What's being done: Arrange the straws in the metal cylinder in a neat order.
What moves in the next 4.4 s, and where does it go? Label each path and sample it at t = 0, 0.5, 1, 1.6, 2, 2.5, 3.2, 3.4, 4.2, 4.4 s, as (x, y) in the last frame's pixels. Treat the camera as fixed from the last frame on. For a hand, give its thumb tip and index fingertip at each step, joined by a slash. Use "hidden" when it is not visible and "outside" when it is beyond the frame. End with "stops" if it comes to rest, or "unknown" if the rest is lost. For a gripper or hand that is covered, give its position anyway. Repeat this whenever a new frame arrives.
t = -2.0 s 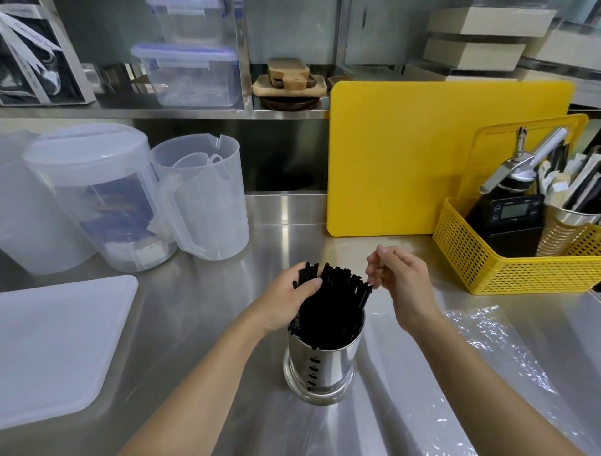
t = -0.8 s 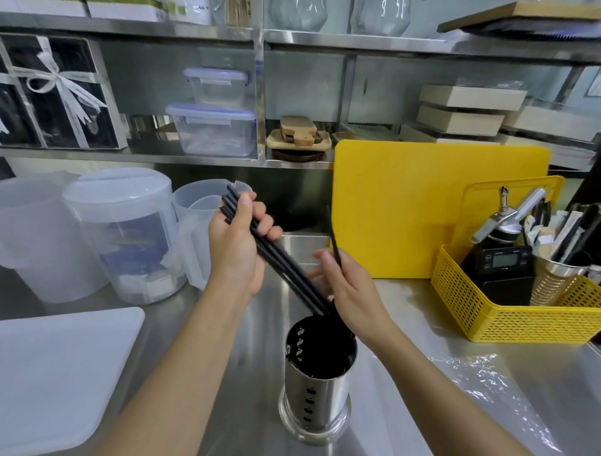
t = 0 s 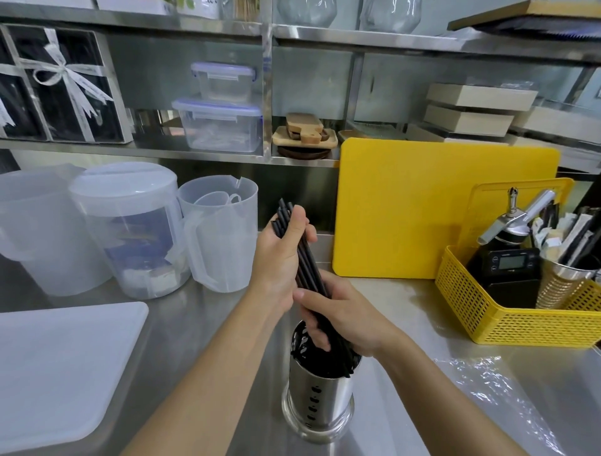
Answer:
bunch of black straws: (311, 282) (317, 287) (304, 284) (317, 296) (318, 299) (292, 305) (296, 311) (284, 301) (307, 310) (307, 308)
left hand: (301, 205)/(309, 221) (327, 250)/(334, 252) (313, 249)/(322, 247) (337, 261)/(346, 259) (339, 263)/(352, 257) (302, 253)/(316, 253) (312, 268)/(329, 268) (291, 264)/(301, 261) (330, 268)/(344, 269) (331, 277)/(340, 267)
right hand: (292, 290)/(297, 296) (303, 282)/(301, 321) (334, 264)/(327, 273) (332, 228)/(330, 245) (332, 229)/(329, 245) (373, 195)/(373, 202) (268, 366)/(300, 338) (280, 389)/(275, 325) (318, 252)/(314, 262) (310, 264)/(313, 256)

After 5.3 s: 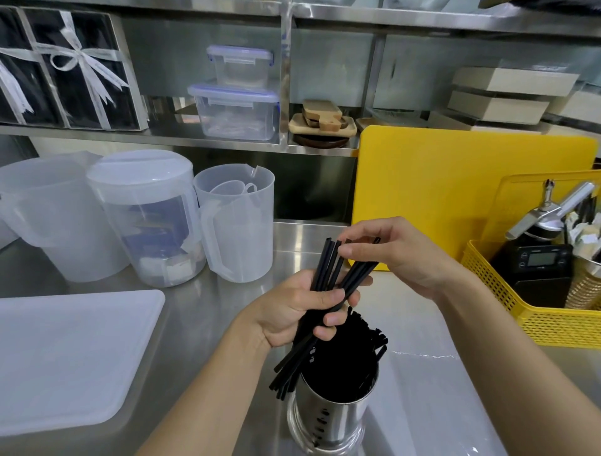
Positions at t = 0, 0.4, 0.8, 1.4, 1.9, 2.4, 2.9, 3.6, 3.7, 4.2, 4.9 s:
bunch of black straws: (319, 315) (319, 317) (318, 317) (316, 320) (273, 287) (284, 245) (328, 198) (338, 216) (331, 206) (359, 286) (332, 354)
left hand: (349, 296)/(371, 284) (350, 296)/(372, 285) (354, 303)/(373, 291) (345, 319)/(366, 314) (299, 235)/(289, 258) (268, 198)/(288, 213) (361, 188)/(351, 193) (374, 190)/(358, 218) (363, 176)/(344, 213) (368, 301)/(369, 311) (295, 281)/(296, 278)
right hand: (338, 250)/(334, 255) (339, 247)/(332, 245) (335, 250)/(335, 254) (365, 252)/(364, 255) (430, 184)/(427, 186) (324, 265)/(320, 268) (339, 257)/(331, 250) (341, 261)/(333, 258) (352, 253)/(338, 254) (329, 240)/(341, 230) (308, 340)/(311, 338)

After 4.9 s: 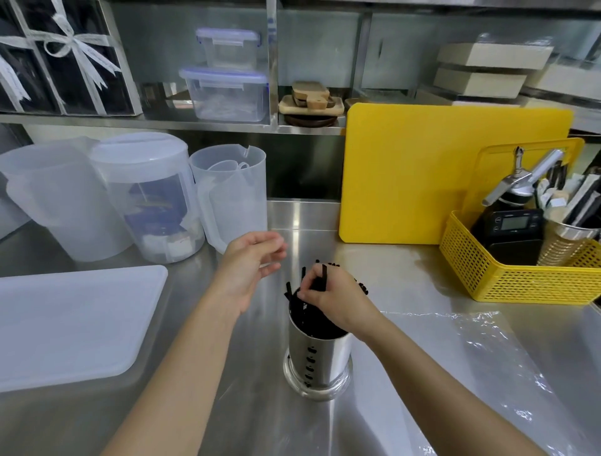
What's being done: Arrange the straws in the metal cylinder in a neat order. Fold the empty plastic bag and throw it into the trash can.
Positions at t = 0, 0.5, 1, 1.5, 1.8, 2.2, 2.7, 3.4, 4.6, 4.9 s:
bunch of black straws: (317, 301) (334, 302) stops
clear plastic bag: (465, 381) (465, 381) (465, 381) (477, 430) (482, 430) (472, 415) outside (502, 448) (490, 446) (469, 445)
left hand: (283, 240)/(284, 237) (332, 224)/(334, 221) (498, 369)/(460, 317) (458, 403)/(393, 340) (432, 400)/(432, 389) (436, 386)/(435, 379) (411, 379)/(428, 378) (461, 378)/(459, 335) (434, 382)/(463, 394) (454, 414)/(436, 381)
right hand: (297, 291)/(299, 290) (370, 247)/(386, 211) (502, 342)/(528, 307) (539, 406)/(570, 409) (546, 430)/(560, 434) (559, 414)/(547, 416) (586, 437)/(598, 444) (560, 412)/(535, 372) (553, 425)/(565, 425) (514, 433)/(512, 401)

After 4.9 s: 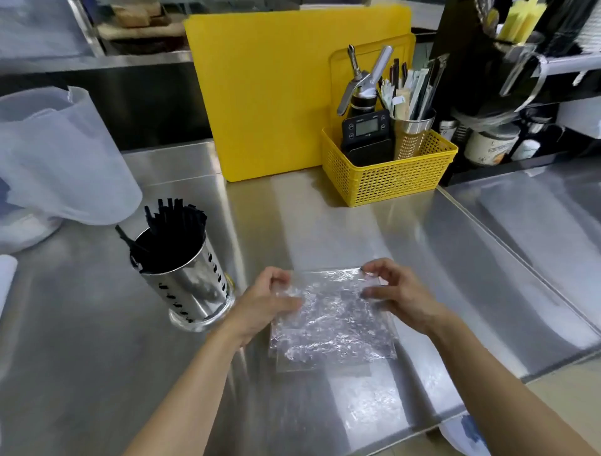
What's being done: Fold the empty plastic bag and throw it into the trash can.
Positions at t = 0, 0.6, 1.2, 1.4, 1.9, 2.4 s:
clear plastic bag: (332, 318) (409, 321) outside outside (496, 428) (481, 426)
left hand: (308, 298)/(297, 278) (359, 306)/(360, 312) (589, 400)/outside (571, 417)/(593, 426) (472, 429)/(480, 425) (477, 420)/(476, 417)
right hand: (362, 297)/(359, 274) (450, 310)/(456, 313) outside outside (523, 437)/(521, 441) (500, 435)/(495, 427)

